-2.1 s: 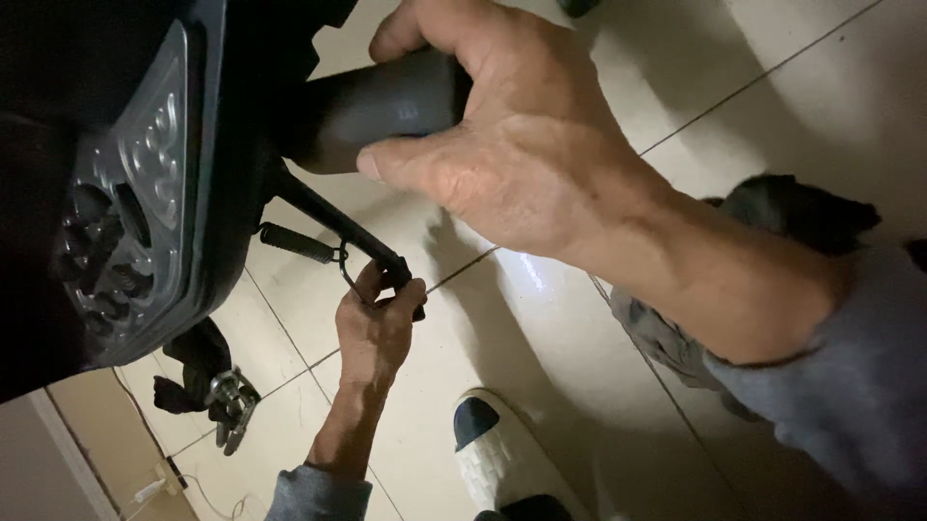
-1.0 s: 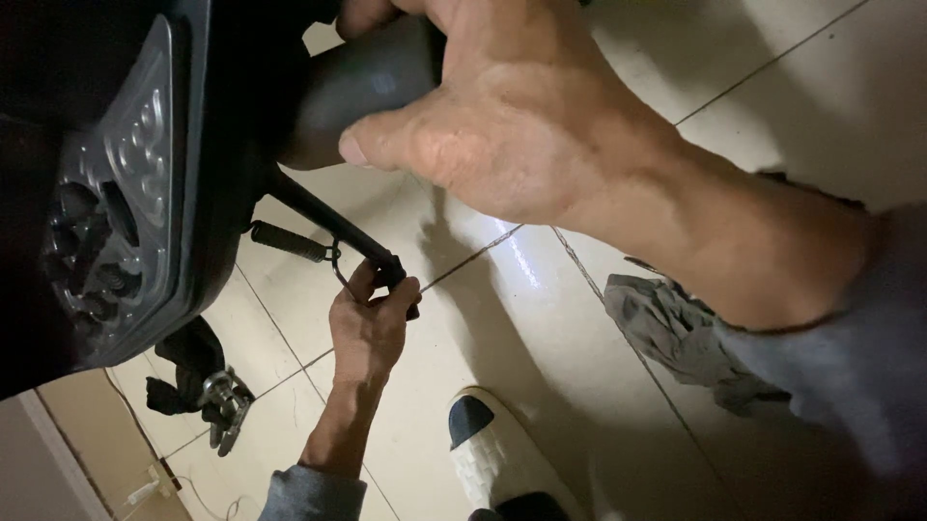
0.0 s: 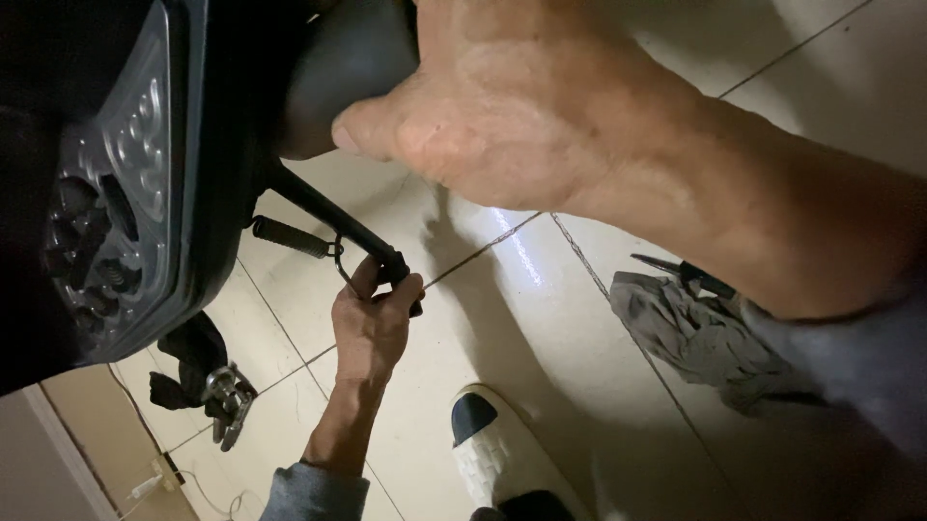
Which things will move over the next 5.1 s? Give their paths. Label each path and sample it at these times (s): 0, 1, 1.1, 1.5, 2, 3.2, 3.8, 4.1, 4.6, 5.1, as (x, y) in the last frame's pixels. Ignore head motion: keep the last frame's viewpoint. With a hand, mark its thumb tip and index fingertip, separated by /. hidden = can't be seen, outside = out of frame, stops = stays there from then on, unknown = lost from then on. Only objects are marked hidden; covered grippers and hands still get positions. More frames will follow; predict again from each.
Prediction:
dark oil squeeze bottle with yellow nozzle: (348, 72) (344, 77) (343, 76) (342, 78) (340, 78) (362, 84) (357, 72) (348, 62) (338, 58) (408, 91)
right hand: (374, 131)/(452, 74) (370, 138)/(461, 97) (365, 138)/(460, 98) (370, 132)/(470, 94) (379, 127)/(469, 98) (380, 131)/(382, 39) (355, 129)/(402, 64) (366, 127)/(456, 83) (345, 122)/(440, 66) (408, 122)/(444, 67)

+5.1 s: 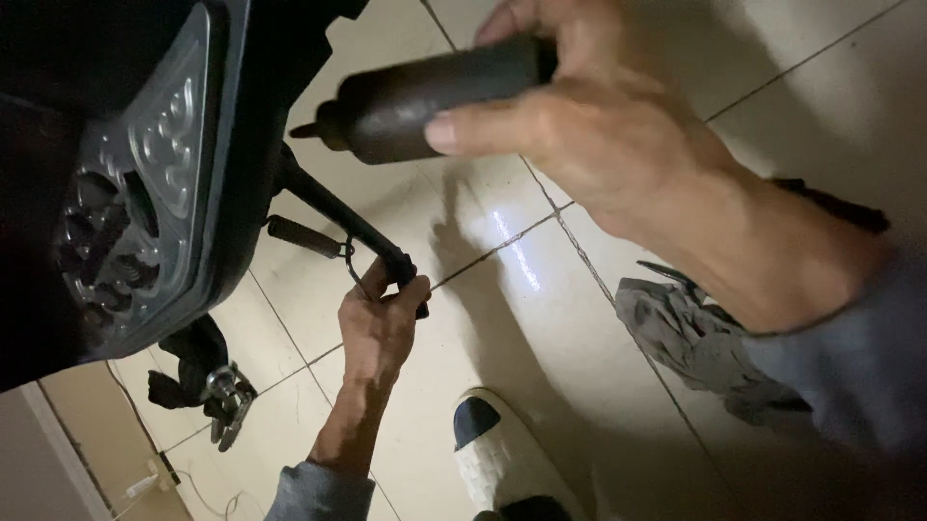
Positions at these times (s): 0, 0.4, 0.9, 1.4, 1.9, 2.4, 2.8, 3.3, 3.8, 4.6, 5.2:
dark oil squeeze bottle with yellow nozzle: (427, 101) (407, 108) (398, 100) (377, 83) (373, 82) (402, 91) (385, 85) (372, 82) (364, 90) (390, 113) (379, 108)
right hand: (428, 132)/(462, 78) (405, 149)/(451, 66) (388, 157)/(438, 41) (362, 149)/(463, 116) (364, 146)/(453, 92) (407, 147)/(417, 81) (378, 148)/(422, 73) (422, 150)/(418, 151) (360, 134)/(462, 131) (398, 165)/(557, 134) (371, 145)/(403, 191)

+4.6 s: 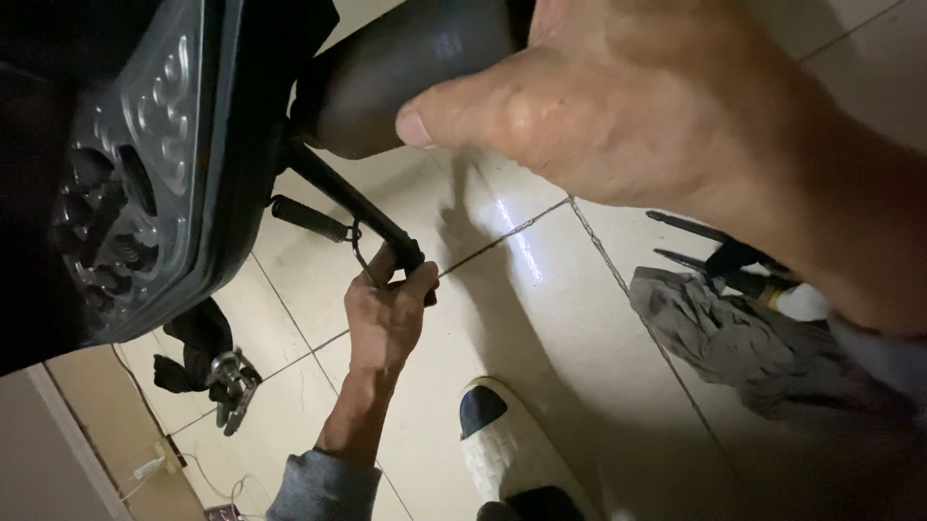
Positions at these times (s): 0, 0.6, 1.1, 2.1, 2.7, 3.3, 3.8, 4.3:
dark oil squeeze bottle with yellow nozzle: (406, 69) (390, 66) (389, 74) (382, 77) (383, 82) (389, 137) (389, 143) (382, 150)
black scooter side kickstand with spring: (358, 207) (359, 208) (382, 194) (393, 189) (389, 189) (407, 202) (428, 221) (427, 221)
left hand: (430, 268)/(427, 264) (433, 266)/(427, 256) (474, 245)/(464, 240) (489, 228)/(485, 231) (485, 227)/(478, 234) (487, 224)/(484, 223) (481, 237)/(483, 239) (481, 239)/(483, 233)
right hand: (412, 132)/(591, 92) (384, 107)/(418, 159) (407, 106)/(471, 112) (411, 112)/(531, 129) (409, 110)/(486, 114) (412, 187)/(452, 82) (406, 197)/(452, 75) (414, 202)/(440, 66)

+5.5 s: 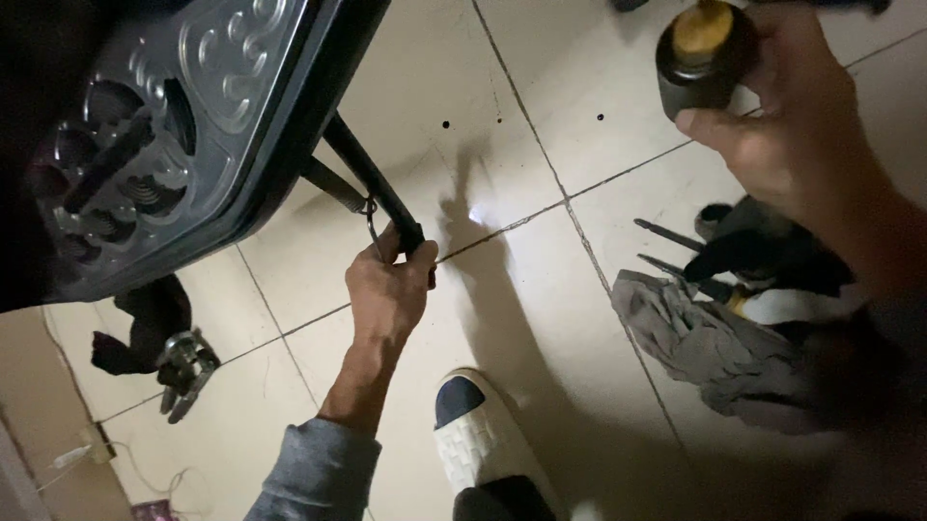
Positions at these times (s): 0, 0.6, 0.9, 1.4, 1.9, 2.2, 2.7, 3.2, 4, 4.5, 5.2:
dark oil squeeze bottle with yellow nozzle: (704, 61) (750, 70) stops
black scooter side kickstand with spring: (374, 184) (374, 185) (375, 182) (379, 206) stops
tan and black checkered rag: (753, 243) (753, 243) (753, 243) (753, 243) (753, 243) (764, 234) (745, 241) (660, 300) (577, 282) (601, 317) (582, 305)
black and white striped rag: (804, 304) (804, 304) (909, 338) (894, 347) (855, 398) (744, 403) stops
left hand: (426, 249)/(428, 258) (428, 246)/(420, 229) (440, 250)/(376, 232) (582, 385)/(551, 337) (696, 392)/(675, 350) (725, 322)/(706, 276) (802, 296)/(703, 191) (634, 293)/(625, 301) (494, 303)/(498, 300) (540, 350)/(535, 288) (525, 318)/(534, 299)
right hand: (683, 120)/(731, 30) (831, 207)/(877, 127) (835, 357)/(881, 256) (880, 365)/(854, 320) (760, 496)/(742, 429) (773, 330)/(837, 224) (837, 298)/(802, 271) (683, 315)/(679, 299) (587, 317)/(591, 303) (582, 349)/(561, 303) (562, 335)/(541, 273)

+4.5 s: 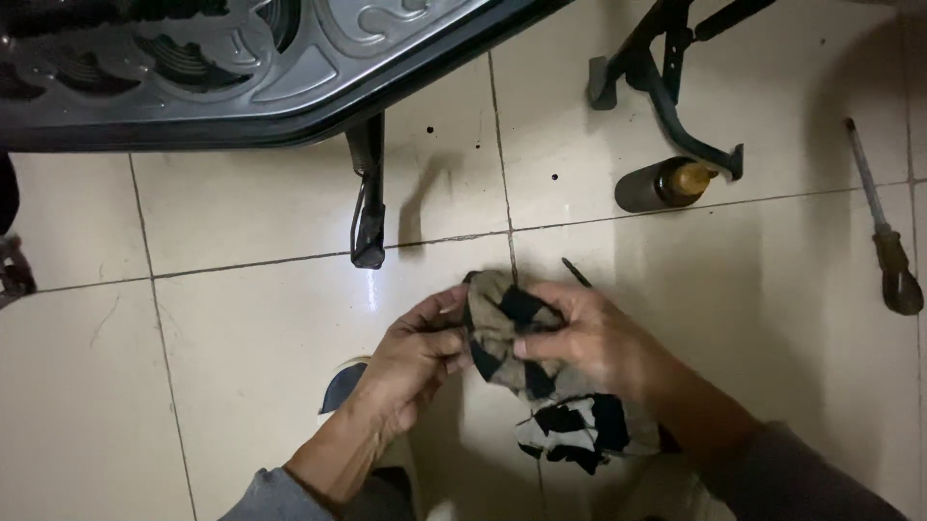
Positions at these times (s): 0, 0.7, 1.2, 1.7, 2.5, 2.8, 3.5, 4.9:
tan and black checkered rag: (511, 336) (496, 322) (511, 284) (488, 332) (492, 279) (464, 355) (470, 318) (554, 173)
left hand: (469, 348)/(475, 295) (464, 317)/(469, 305) (447, 344)/(462, 323) (494, 366)/(481, 349) (414, 322)/(427, 322) (435, 315)/(452, 316) (437, 304)/(434, 309) (425, 320)/(430, 321)
right hand: (515, 349)/(497, 311) (500, 335)/(487, 282) (550, 258)/(544, 259) (481, 348)/(500, 294) (562, 327)/(536, 286) (486, 379)/(470, 326) (526, 320)/(526, 306) (573, 193)/(559, 150)

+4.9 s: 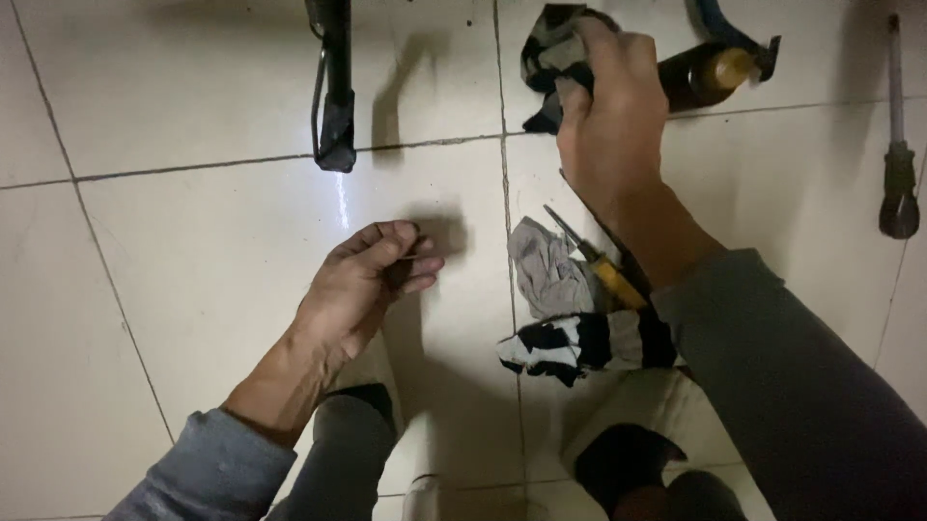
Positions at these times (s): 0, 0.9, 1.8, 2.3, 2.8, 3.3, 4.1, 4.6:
tan and black checkered rag: (562, 61) (489, 228) outside (436, 10) (426, 12) (400, 39) (424, 39) (344, 104)
left hand: (405, 235)/(411, 236) (455, 266)/(465, 259) (398, 272)/(420, 260) (376, 267)/(397, 256) (356, 273)/(375, 258) (341, 269)/(358, 260) (328, 261)/(349, 251) (337, 261)/(357, 257)
right hand: (587, 85)/(577, 21) (504, 226)/(509, 185) (515, 73)/(528, 61) (444, 72)/(397, 13) (443, 58)/(396, 7) (435, 74)/(391, 56) (438, 92)/(401, 67) (337, 163)/(324, 133)

